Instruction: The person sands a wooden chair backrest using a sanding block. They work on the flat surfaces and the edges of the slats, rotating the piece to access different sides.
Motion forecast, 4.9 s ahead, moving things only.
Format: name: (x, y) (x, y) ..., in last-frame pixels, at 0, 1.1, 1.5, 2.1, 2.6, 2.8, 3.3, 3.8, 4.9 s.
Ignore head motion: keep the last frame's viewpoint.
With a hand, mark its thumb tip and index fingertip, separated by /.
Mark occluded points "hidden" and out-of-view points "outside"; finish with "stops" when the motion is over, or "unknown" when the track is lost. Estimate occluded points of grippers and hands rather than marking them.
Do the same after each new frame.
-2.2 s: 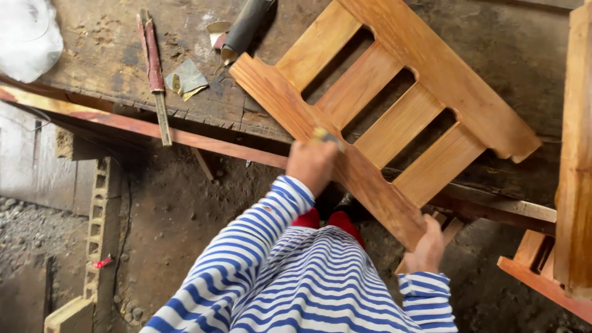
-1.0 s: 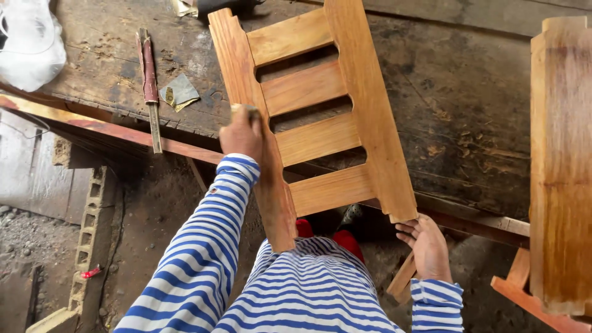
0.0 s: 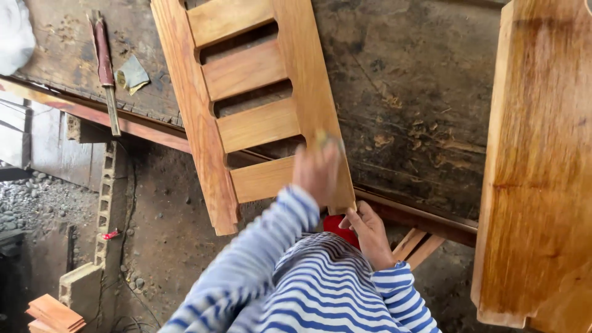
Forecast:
slatted wooden chair backrest: (253, 98) (265, 102) (277, 103) (221, 99) (244, 105) (236, 107) (236, 116) (261, 109) (282, 106)
folded grey sandpaper piece: (326, 142) (299, 13) (250, 57) (167, 131) (193, 190) (202, 181) (158, 136) (218, 138) (244, 127)
left hand: (330, 162)/(335, 147) (302, 25)/(306, 11) outside (173, 133)/(173, 133) (186, 182)/(189, 181) (193, 172)/(195, 173) (164, 135)/(164, 134) (225, 147)/(221, 148) (236, 121)/(233, 132)
right hand: (350, 208)/(343, 216) (356, 214)/(339, 226) (359, 215)/(335, 229) (234, 231)/(216, 208) (223, 227)/(207, 214) (225, 235)/(210, 224) (236, 248)/(220, 238) (244, 243)/(233, 234) (259, 238)/(246, 231)

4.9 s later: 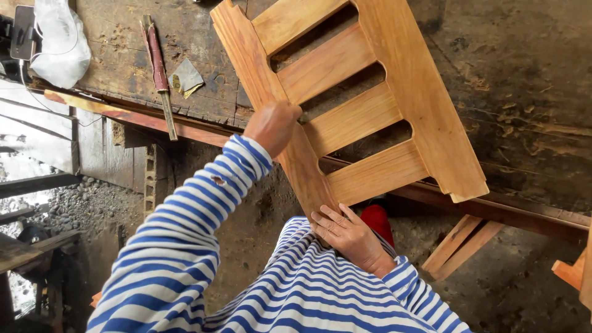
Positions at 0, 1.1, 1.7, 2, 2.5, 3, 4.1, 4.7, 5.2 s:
slatted wooden chair backrest: (342, 93) (339, 96) (337, 93) (339, 90) (344, 91) (342, 91) (335, 93) (330, 94) (321, 99)
folded grey sandpaper piece: (301, 117) (279, 153) (323, 164) (325, 165) (298, 114) (283, 109) (301, 157) (336, 191) (334, 199)
left hand: (292, 112)/(290, 124) (289, 151)/(282, 156) (322, 173)/(319, 174) (318, 166)/(316, 171) (291, 117)/(287, 120) (281, 121)/(280, 121) (301, 157)/(298, 160) (342, 206)/(330, 173) (344, 223)/(325, 178)
right hand: (325, 232)/(311, 225) (324, 232)/(313, 223) (330, 229)/(312, 221) (328, 229)/(313, 222) (328, 231)/(315, 221) (327, 229)/(315, 221) (334, 231)/(320, 223) (340, 200)/(335, 184) (334, 190)/(328, 189)

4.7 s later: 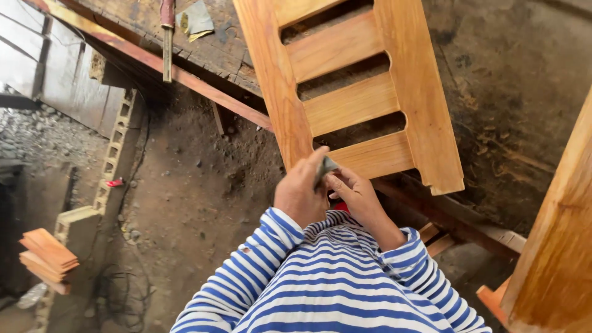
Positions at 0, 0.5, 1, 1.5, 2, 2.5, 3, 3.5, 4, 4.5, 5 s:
folded grey sandpaper piece: (326, 169) (321, 176) (333, 127) (321, 121) (315, 115) (315, 119) (317, 125) (315, 122) (314, 118) (335, 186) (322, 150)
left hand: (328, 184)/(326, 149) (327, 199)/(321, 152) (282, 150)/(275, 134) (285, 138)/(270, 122) (292, 135)/(270, 115) stops
right hand: (326, 179)/(324, 164) (323, 168)/(317, 167) (329, 131)/(330, 123) (312, 120)/(327, 127) (312, 117)/(320, 123) (310, 120)/(317, 128) (312, 124)/(319, 133) (310, 120)/(317, 129) (309, 121)/(318, 129) (330, 186)/(337, 195) (318, 156)/(324, 163)

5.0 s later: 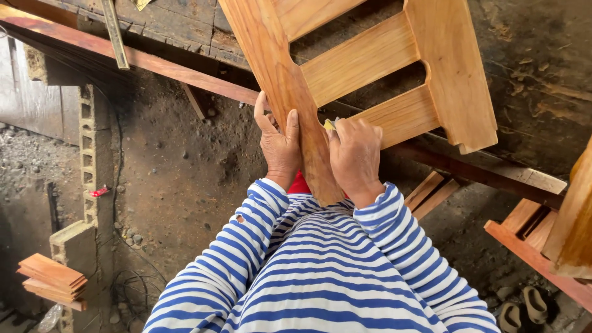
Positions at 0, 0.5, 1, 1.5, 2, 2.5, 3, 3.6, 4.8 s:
slatted wooden chair backrest: (348, 31) (346, 30) (344, 28) (346, 26) (343, 26) (343, 25) (349, 26) (337, 33) outside
folded grey sandpaper piece: (331, 126) (330, 132) (364, 202) (423, 35) (372, 17) (320, 54) (419, 75) (369, 217) outside
left hand: (293, 114)/(258, 95) (292, 112)/(257, 94) (291, 114)/(259, 99) (294, 116)/(268, 107) (297, 118)/(272, 106) (301, 119)/(275, 106) (303, 119)/(300, 129) (299, 141)/(279, 158) outside
right hand: (327, 133)/(336, 141) (329, 141)/(337, 144) (364, 202)/(366, 209) (411, 35)/(430, 39) (369, 18)/(386, 31) (317, 57)/(331, 64) (414, 65)/(426, 81) (366, 195)/(350, 168) outside

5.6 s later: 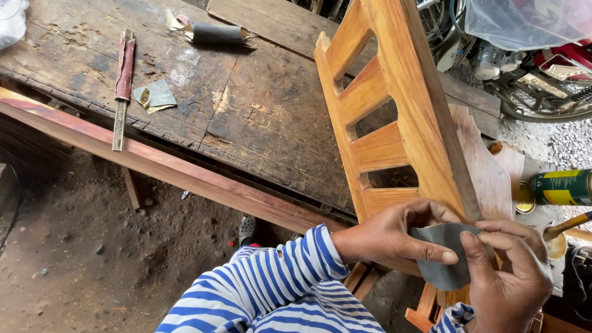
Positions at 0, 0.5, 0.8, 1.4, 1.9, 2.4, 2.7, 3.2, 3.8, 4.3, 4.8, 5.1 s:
slatted wooden chair backrest: (381, 120) (382, 120) (389, 120) (388, 120) (387, 121) (392, 114) (392, 119) (398, 120) (403, 127) (407, 130) (412, 133) (408, 137)
folded grey sandpaper piece: (446, 253) (435, 245) (357, 168) (373, 186) (384, 189) (404, 181) (378, 184) (375, 177) (372, 178) (364, 182) (362, 178) (368, 176)
left hand: (448, 257)/(456, 230) (427, 245)/(418, 243) (359, 176)/(350, 166) (376, 191)/(379, 184) (382, 193)/(388, 188) (392, 193)/(399, 183) (371, 202)/(380, 186) (357, 187)/(371, 180) (358, 185)/(370, 174) (351, 193)/(367, 177) (354, 191)/(364, 174) (354, 186)/(370, 170)
right hand: (467, 229)/(475, 238) (467, 229)/(477, 231) (456, 226)/(483, 185) (456, 225)/(483, 196) (462, 222)/(484, 196) (475, 216)/(492, 190) (475, 215)/(494, 187) (473, 217)/(497, 189) (467, 217)/(490, 194) (471, 216)/(493, 192) (473, 217)/(490, 192) (463, 219)/(488, 194)

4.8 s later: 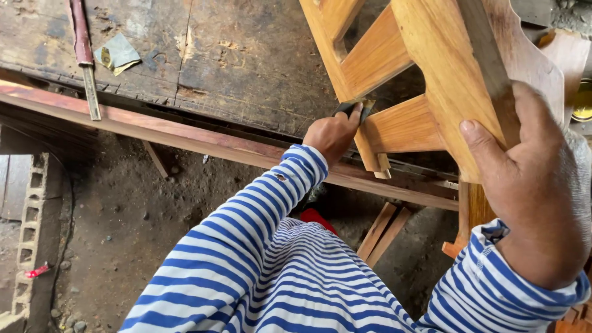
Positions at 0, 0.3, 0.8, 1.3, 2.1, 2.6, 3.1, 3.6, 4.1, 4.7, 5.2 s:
slatted wooden chair backrest: (379, 26) (373, 32) (358, 29) (366, 24) (377, 13) (372, 16) (371, 15) (373, 14) (376, 12) (377, 13) (372, 5)
folded grey sandpaper piece: (357, 109) (364, 105) (335, 143) (333, 111) (413, 126) (374, 131) (333, 115) (308, 65) (309, 65) (318, 68) (351, 50)
left hand: (348, 126)/(359, 104) (349, 120)/(366, 98) (319, 156)/(341, 132) (323, 128)/(365, 103) (405, 152)/(433, 83) (358, 150)/(394, 106) (338, 127)/(340, 99) (309, 81)/(344, 57) (307, 82)/(345, 51) (305, 85)/(320, 63) (339, 72)/(338, 59)
right hand: (467, 126)/(495, 89) (452, 131)/(491, 91) (449, 133)/(479, 93) (454, 131)/(482, 89) (474, 127)/(521, 81) (468, 130)/(516, 86) (467, 133)/(513, 90) (465, 134)/(512, 90) (469, 135)/(513, 92) (478, 124)/(508, 80) (469, 137)/(503, 92)

